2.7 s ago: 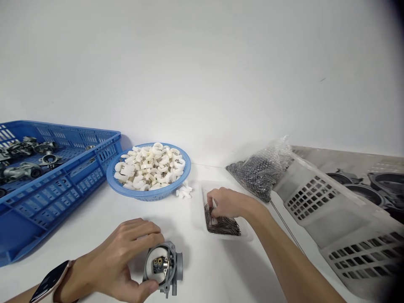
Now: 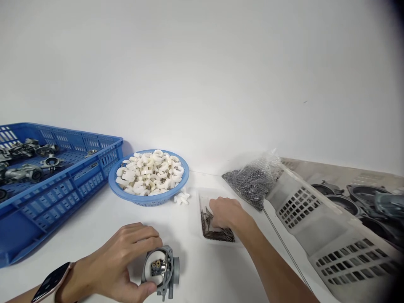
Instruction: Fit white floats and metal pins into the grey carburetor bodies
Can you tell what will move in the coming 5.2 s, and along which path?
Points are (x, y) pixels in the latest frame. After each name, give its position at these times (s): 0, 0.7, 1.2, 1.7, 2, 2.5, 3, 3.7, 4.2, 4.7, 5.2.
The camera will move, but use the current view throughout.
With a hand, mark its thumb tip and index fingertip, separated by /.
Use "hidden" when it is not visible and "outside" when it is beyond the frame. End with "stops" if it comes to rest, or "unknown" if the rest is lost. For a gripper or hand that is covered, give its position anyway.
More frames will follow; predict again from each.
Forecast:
thin metal pin: hidden (216, 210) (217, 212) (187, 234) (167, 246) (167, 253) (166, 252) (166, 253) (167, 250) stops
left hand: (156, 280)/(163, 251) (152, 279)/(161, 254) (153, 280)/(163, 252) (155, 284)/(165, 252) (156, 285)/(164, 253) (161, 283)/(163, 255) (164, 289)/(165, 252) (163, 291)/(164, 252) stops

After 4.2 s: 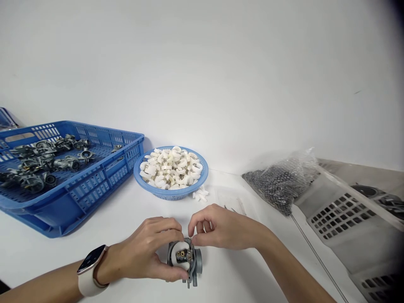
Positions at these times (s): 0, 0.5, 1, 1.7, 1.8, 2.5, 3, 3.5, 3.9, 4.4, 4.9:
thin metal pin: (191, 242) (192, 241) (192, 242) (192, 243) (193, 243) (193, 244) (193, 247) (193, 250) (193, 252) (193, 253) (193, 255)
left hand: (189, 281)/(185, 244) (189, 281)/(184, 244) (189, 281)/(185, 244) (189, 280)/(185, 244) (189, 280)/(185, 244) (189, 281)/(186, 245) (189, 281)/(185, 245) (189, 282)/(185, 244) (190, 283)/(185, 244) (186, 293)/(187, 248) (185, 288)/(187, 249)
right hand: (193, 245)/(191, 244) (194, 243)/(194, 243) (195, 244)/(194, 241) (196, 244)/(195, 241) (197, 245)/(196, 242) (198, 246)/(195, 242) (198, 246)/(195, 247) (201, 247)/(197, 252) (204, 248)/(197, 255) (201, 274)/(199, 257) (201, 266)/(201, 257)

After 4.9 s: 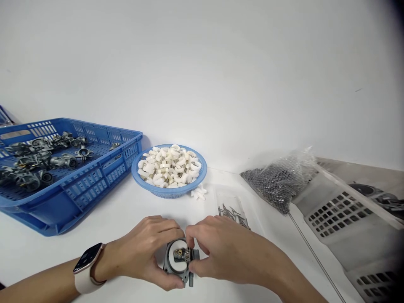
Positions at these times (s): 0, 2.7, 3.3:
grey carburetor body with white float: (181, 258) hidden (172, 259)
left hand: (182, 286)/(184, 247) (175, 226)/(170, 217) (169, 212)/(169, 218)

